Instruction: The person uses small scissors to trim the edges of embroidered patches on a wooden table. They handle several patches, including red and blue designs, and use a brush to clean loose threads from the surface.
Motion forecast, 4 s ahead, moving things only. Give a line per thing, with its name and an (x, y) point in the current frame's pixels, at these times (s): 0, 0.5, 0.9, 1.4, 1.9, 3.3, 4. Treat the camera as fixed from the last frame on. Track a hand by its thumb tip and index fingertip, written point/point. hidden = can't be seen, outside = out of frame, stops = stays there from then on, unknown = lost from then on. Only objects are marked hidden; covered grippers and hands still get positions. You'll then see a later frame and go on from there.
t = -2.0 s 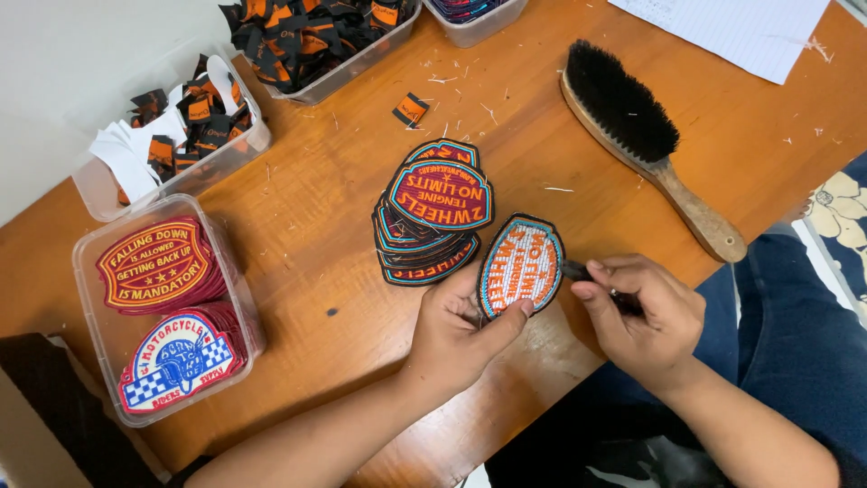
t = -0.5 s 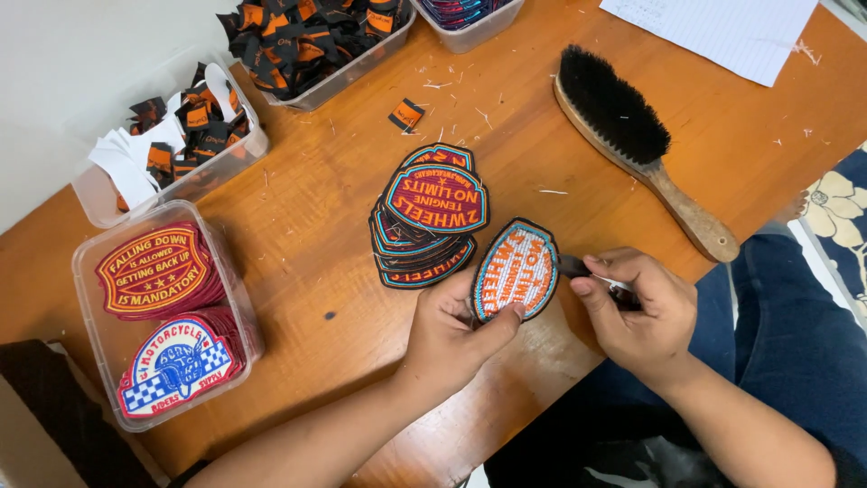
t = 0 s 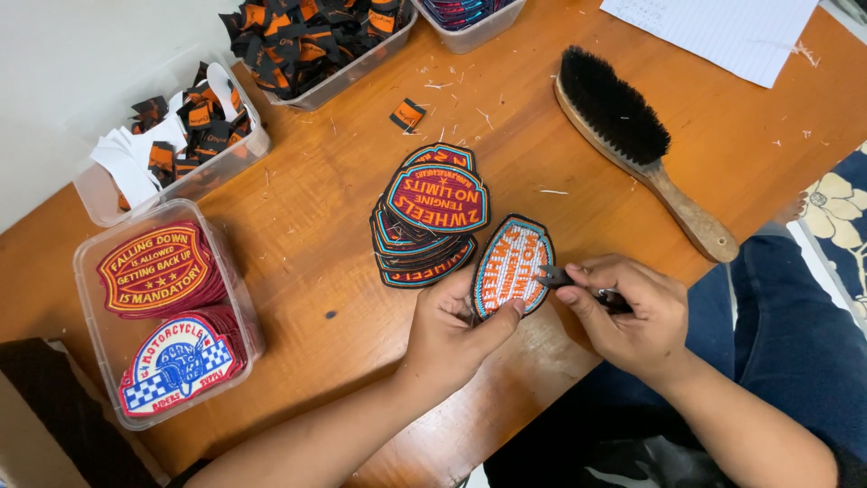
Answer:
embroidered patch with white and orange backing: (513, 268) (512, 267) (511, 265) (526, 277) (533, 285) (516, 268) (518, 270)
small black thread snips: (585, 289) (583, 291) (581, 299) (589, 306) (599, 314) (584, 288) (584, 291)
left hand: (521, 303)/(525, 285) (521, 301)/(524, 283) (523, 300)/(520, 283) (533, 309)/(541, 296) (535, 312)/(543, 286) (532, 300)/(525, 267) (538, 304)/(531, 270)
right hand: (560, 291)/(579, 283) (557, 290)/(576, 289) (558, 303)/(569, 298) (549, 290)/(558, 265) (564, 299)/(563, 297) (551, 273)/(569, 279) (557, 276)/(571, 283)

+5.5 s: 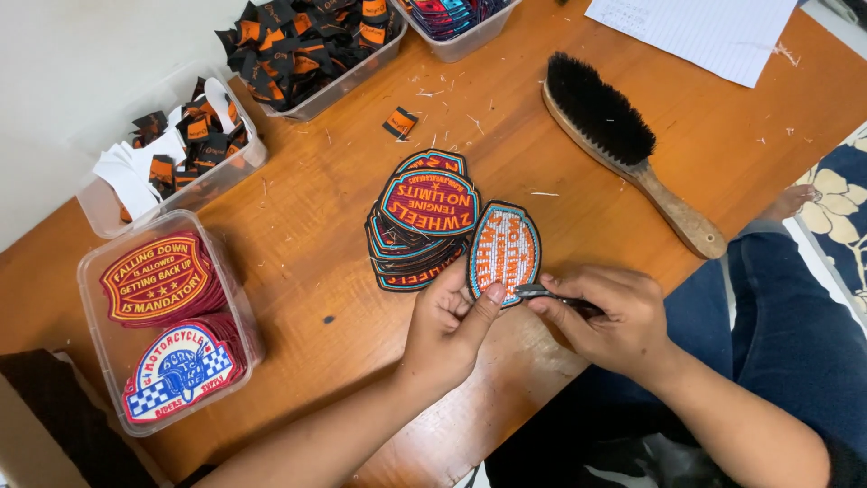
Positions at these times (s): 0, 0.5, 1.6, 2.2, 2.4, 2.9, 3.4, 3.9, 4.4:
left hand: (506, 282)/(510, 251) (506, 285)/(506, 248) (509, 295)/(507, 252) (508, 293)/(509, 249) (506, 290)/(502, 246) (505, 293)/(491, 238) (508, 294)/(486, 233) stops

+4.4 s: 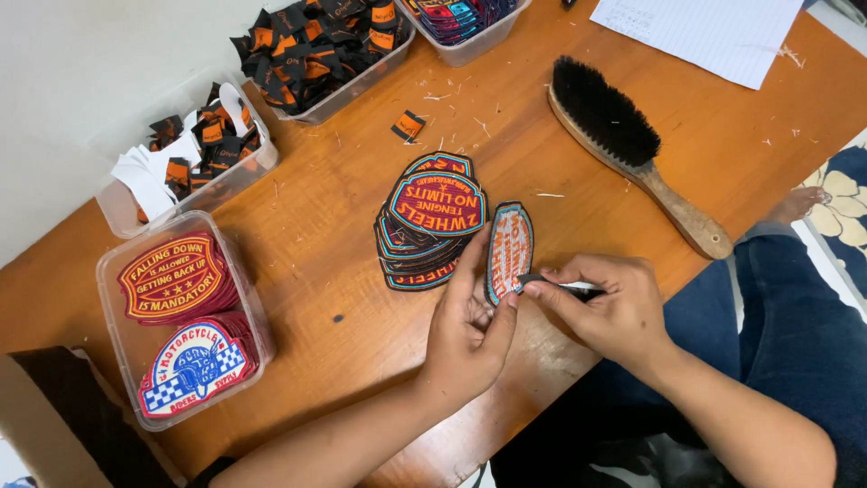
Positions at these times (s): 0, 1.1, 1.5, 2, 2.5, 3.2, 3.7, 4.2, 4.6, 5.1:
small black thread snips: (562, 286) (606, 268) (588, 277) (571, 288) (569, 289) (559, 290) (553, 289) (578, 284) (586, 283) (572, 297)
left hand: (515, 298)/(487, 230) (523, 304)/(481, 232) (520, 295)/(509, 252) (519, 292)/(510, 260) (517, 291)/(508, 258) (510, 284)/(498, 249) (506, 282)/(492, 242) (519, 293)/(512, 256) (524, 292)/(519, 267) (518, 285)/(509, 265)
right hand: (529, 290)/(550, 291) (578, 257)/(577, 269) (587, 274)/(559, 272) (543, 290)/(545, 263) (542, 294)/(543, 268) (540, 293)/(540, 274) (532, 294)/(532, 279) (537, 306)/(557, 292) (557, 280)/(552, 277) (552, 301)/(558, 267)

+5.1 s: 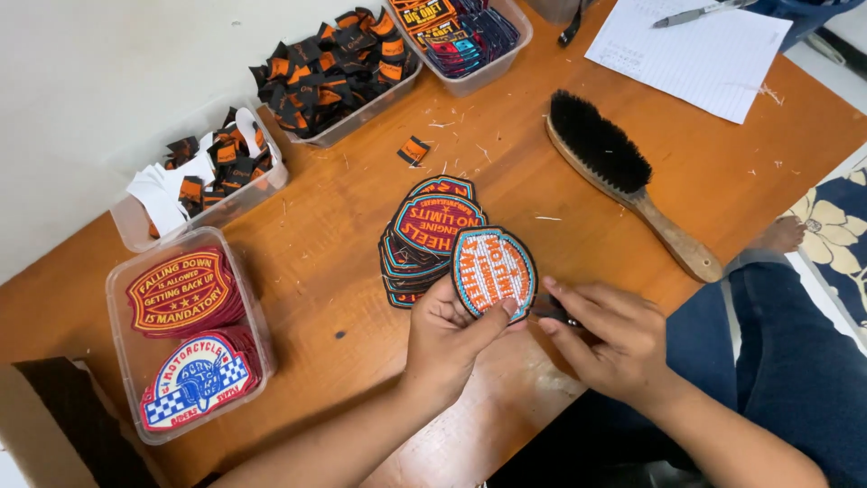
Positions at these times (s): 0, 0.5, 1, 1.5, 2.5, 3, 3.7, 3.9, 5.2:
embroidered patch with white and orange backing: (493, 275) (493, 283) (492, 283) (492, 279) (493, 280) (504, 284) (514, 298) (514, 297) (516, 313)
small black thread snips: (564, 316) (566, 318) (564, 321) (563, 318) (569, 316) (604, 290) (606, 292) (576, 303) (573, 310)
left hand: (512, 304)/(503, 284) (520, 312)/(514, 298) (523, 308)/(510, 296) (523, 306)/(510, 296) (523, 307)/(510, 297) (513, 296)/(521, 293) (523, 314)/(526, 315) (536, 314)/(533, 321) (523, 315)/(530, 314)
right hand: (545, 320)/(550, 286) (547, 323)/(550, 292) (545, 314)/(541, 297) (540, 310)/(537, 297) (547, 308)/(544, 303) (578, 273)/(572, 274) (596, 283)/(572, 273) (554, 297)/(559, 271) (555, 314)/(564, 285)

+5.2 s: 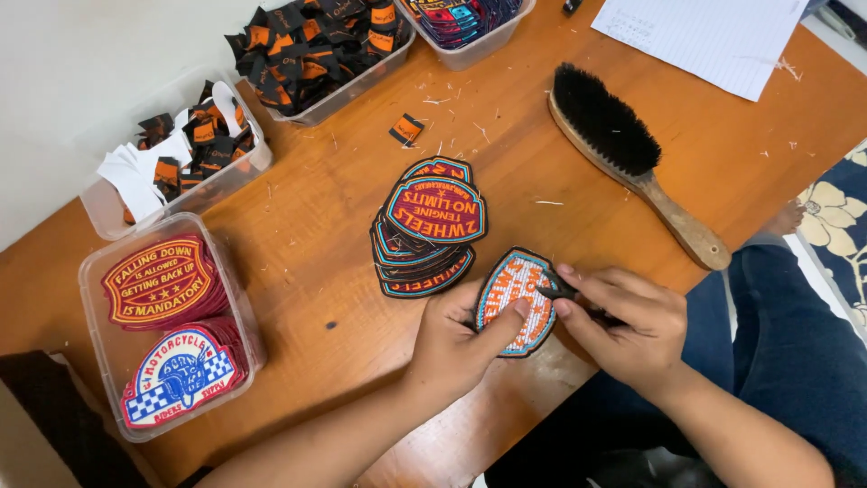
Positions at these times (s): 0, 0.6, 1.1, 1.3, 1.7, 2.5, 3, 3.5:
embroidered patch with white and orange backing: (518, 302) (528, 313) (535, 310) (529, 308) stops
left hand: (525, 304)/(532, 304) (537, 315)/(529, 341) (542, 319)/(542, 340) (533, 310)/(544, 319) (532, 311)/(538, 328) (527, 307)/(531, 320) (528, 307)/(536, 315) (526, 304)/(534, 324)
right hand: (558, 303)/(568, 273) (555, 308)/(566, 276) (564, 309)/(579, 308) (562, 310)/(582, 299) (554, 313)/(568, 309) (554, 312)/(566, 313) (553, 306)/(569, 317) (551, 312)/(562, 308)

